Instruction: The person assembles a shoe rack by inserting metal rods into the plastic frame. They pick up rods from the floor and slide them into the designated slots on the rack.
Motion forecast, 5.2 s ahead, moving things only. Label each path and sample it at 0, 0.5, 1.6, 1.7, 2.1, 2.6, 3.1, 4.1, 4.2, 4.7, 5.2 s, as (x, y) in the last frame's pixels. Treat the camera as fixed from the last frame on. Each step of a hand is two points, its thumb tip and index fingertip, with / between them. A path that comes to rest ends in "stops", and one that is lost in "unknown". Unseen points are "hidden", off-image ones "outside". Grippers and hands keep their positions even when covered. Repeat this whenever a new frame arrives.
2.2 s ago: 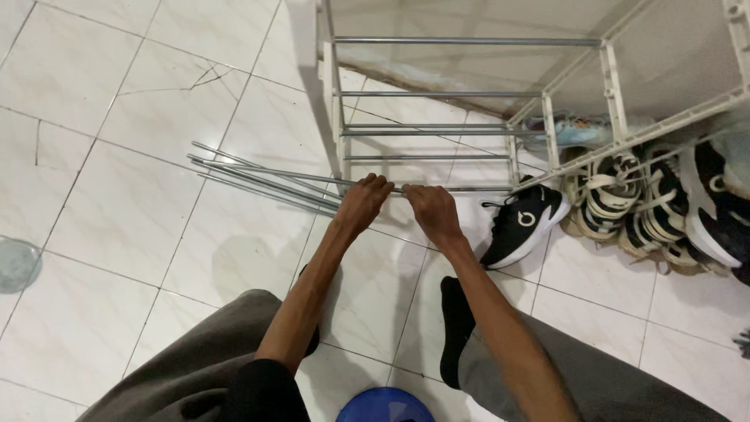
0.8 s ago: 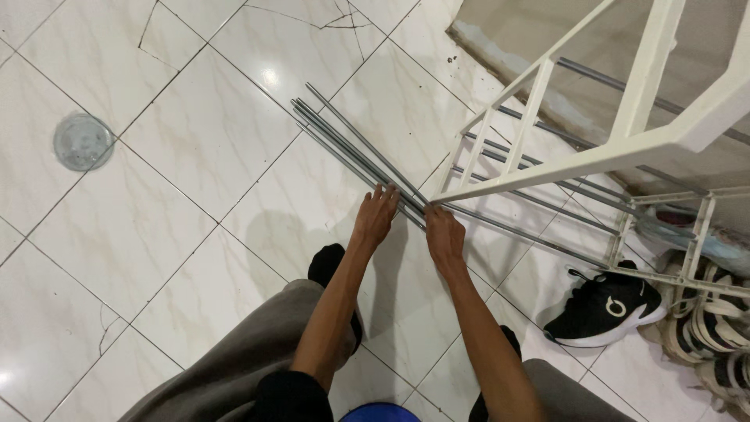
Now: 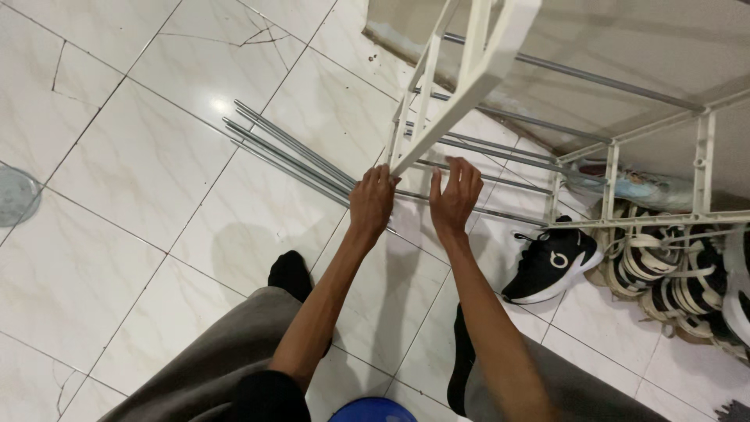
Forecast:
white plastic shoe rack frame: (533, 129) (533, 129) (533, 129) (533, 129) (534, 149) (539, 158) (540, 161) (482, 143) (478, 142) (474, 141) (462, 135)
left hand: (397, 179)/(387, 169) (394, 167)/(386, 166) (532, 58)/(550, 2) (530, 51)/outside (502, 41)/outside (485, 36)/outside (476, 37)/outside (656, 62)/(684, 30) (664, 58)/(691, 37) (677, 45)/(679, 36) (670, 42)/(680, 32)
right hand: (436, 170)/(447, 158) (453, 169)/(474, 141) (590, 57)/(597, 47) (598, 39)/(604, 33) (557, 10)/outside outside outside (687, 59)/(711, 41) (686, 59)/(713, 45) (690, 45)/(696, 53) (685, 54)/(702, 39)

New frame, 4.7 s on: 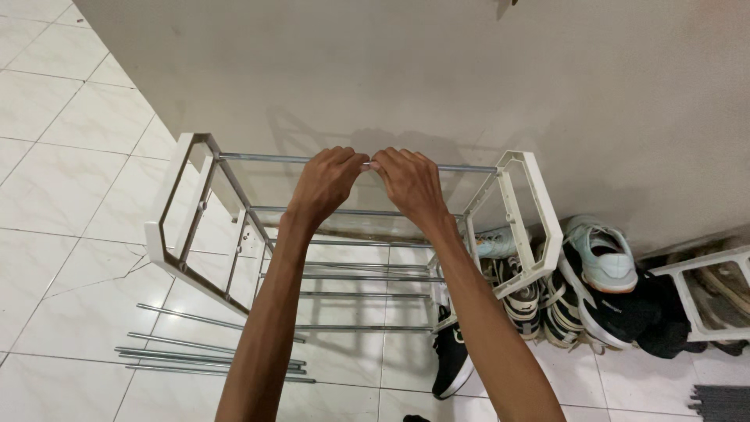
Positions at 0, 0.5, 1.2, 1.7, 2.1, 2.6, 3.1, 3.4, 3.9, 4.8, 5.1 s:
silver metal rod: (360, 163) (351, 161) (348, 157) (336, 152) stops
white plastic shoe rack frame: (356, 243) (347, 240) (344, 248) (341, 242) (345, 241) (344, 238) (342, 238) (341, 236) (339, 234) (343, 233) (346, 234)
left hand: (364, 167)/(363, 161) (363, 165)/(365, 157) (412, 170)/(416, 161) (457, 169)/(457, 157) (464, 167)/(469, 162) (475, 165)/(473, 162) (479, 164)/(478, 160) (480, 165)/(482, 162) (489, 165)/(484, 164) (472, 164)/(481, 160) (478, 164)/(480, 160)
right hand: (369, 165)/(380, 166) (378, 167)/(379, 156) (416, 178)/(423, 167) (506, 172)/(505, 155) (489, 163)/(489, 161) (488, 165)/(493, 168) (491, 168)/(493, 168) (493, 170)/(494, 162) (493, 167)/(493, 160) (494, 159)/(500, 159) (496, 160)/(502, 161)

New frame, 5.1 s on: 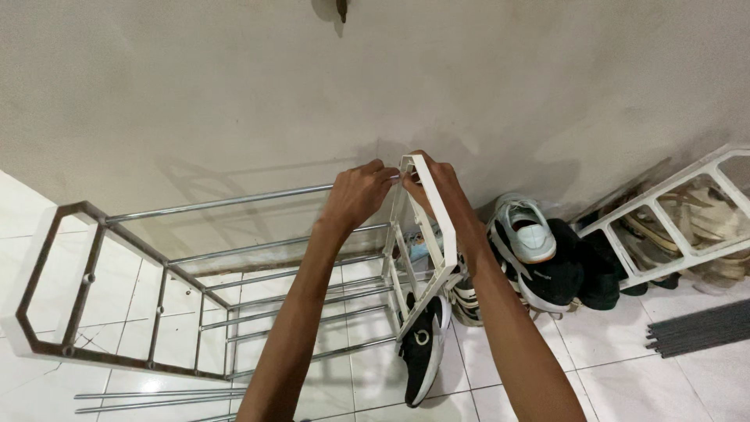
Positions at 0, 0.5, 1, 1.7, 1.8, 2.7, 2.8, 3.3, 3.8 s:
right hand: (401, 174)/(408, 174) (406, 175)/(411, 172) (405, 177)/(408, 173) (405, 181)/(409, 157) (404, 179)/(406, 161) (405, 176)/(405, 156) (401, 178)/(407, 157) (403, 195)/(404, 178) (398, 185)/(406, 181)

